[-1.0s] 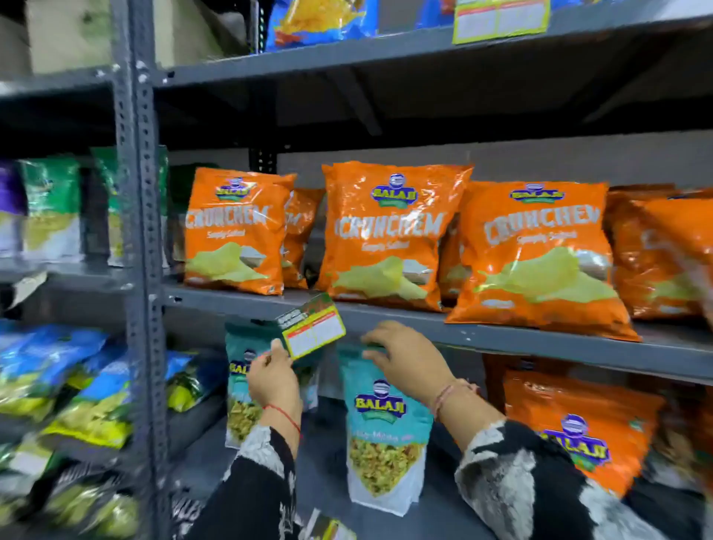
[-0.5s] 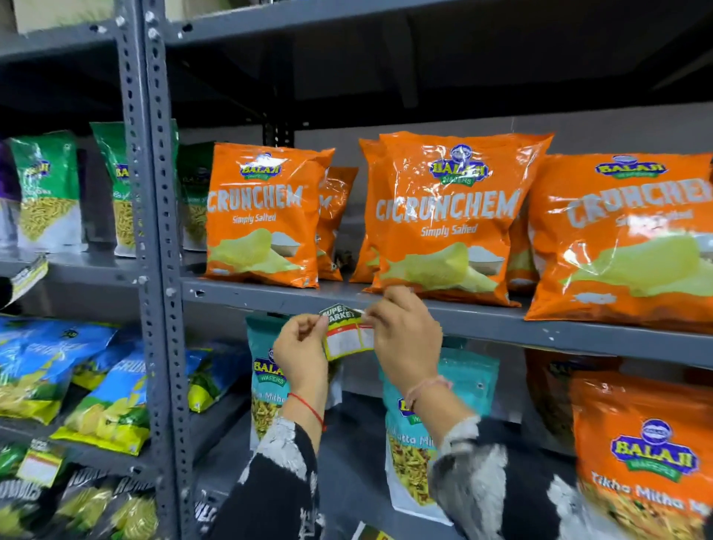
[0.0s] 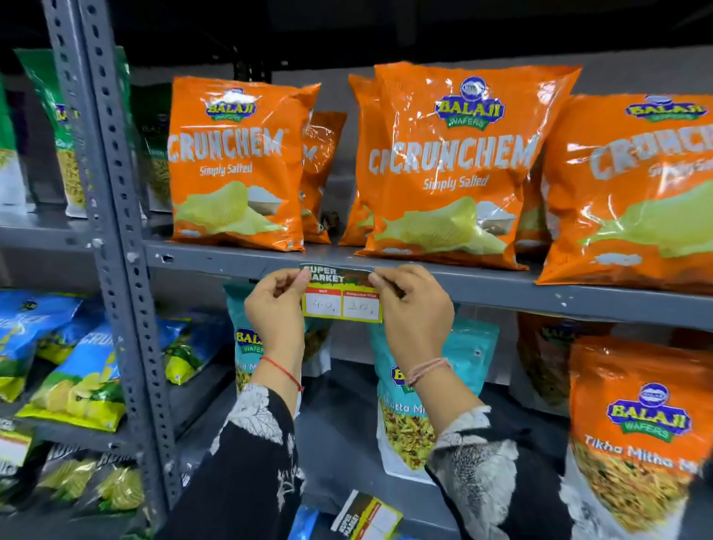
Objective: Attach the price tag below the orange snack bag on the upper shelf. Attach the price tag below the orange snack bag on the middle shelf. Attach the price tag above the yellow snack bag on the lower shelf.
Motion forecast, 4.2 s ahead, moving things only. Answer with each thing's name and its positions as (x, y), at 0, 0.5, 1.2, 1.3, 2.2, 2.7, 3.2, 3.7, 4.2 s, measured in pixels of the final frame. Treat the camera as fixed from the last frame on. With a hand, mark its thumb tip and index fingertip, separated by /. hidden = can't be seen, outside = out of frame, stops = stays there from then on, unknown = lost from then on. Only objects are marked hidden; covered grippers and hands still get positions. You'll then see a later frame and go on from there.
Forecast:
left hand: (306, 268)/(303, 270) (288, 301)/(254, 317) outside outside outside outside outside outside outside
right hand: (375, 270)/(374, 272) (395, 314)/(409, 296) outside outside outside outside outside outside (360, 503)/(356, 479)

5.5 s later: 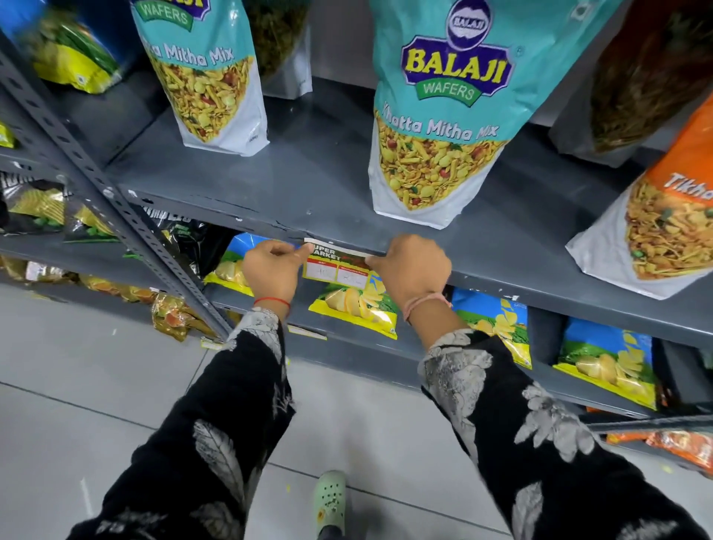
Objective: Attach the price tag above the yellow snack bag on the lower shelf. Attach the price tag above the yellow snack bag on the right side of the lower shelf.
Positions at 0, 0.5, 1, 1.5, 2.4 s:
yellow and red price tag: (336, 264) (319, 262) (319, 262) hidden hidden
left hand: (311, 243)/(301, 250) (441, 327)/(442, 327) outside outside outside
right hand: (374, 255)/(392, 265) (539, 381)/(555, 341) outside outside outside

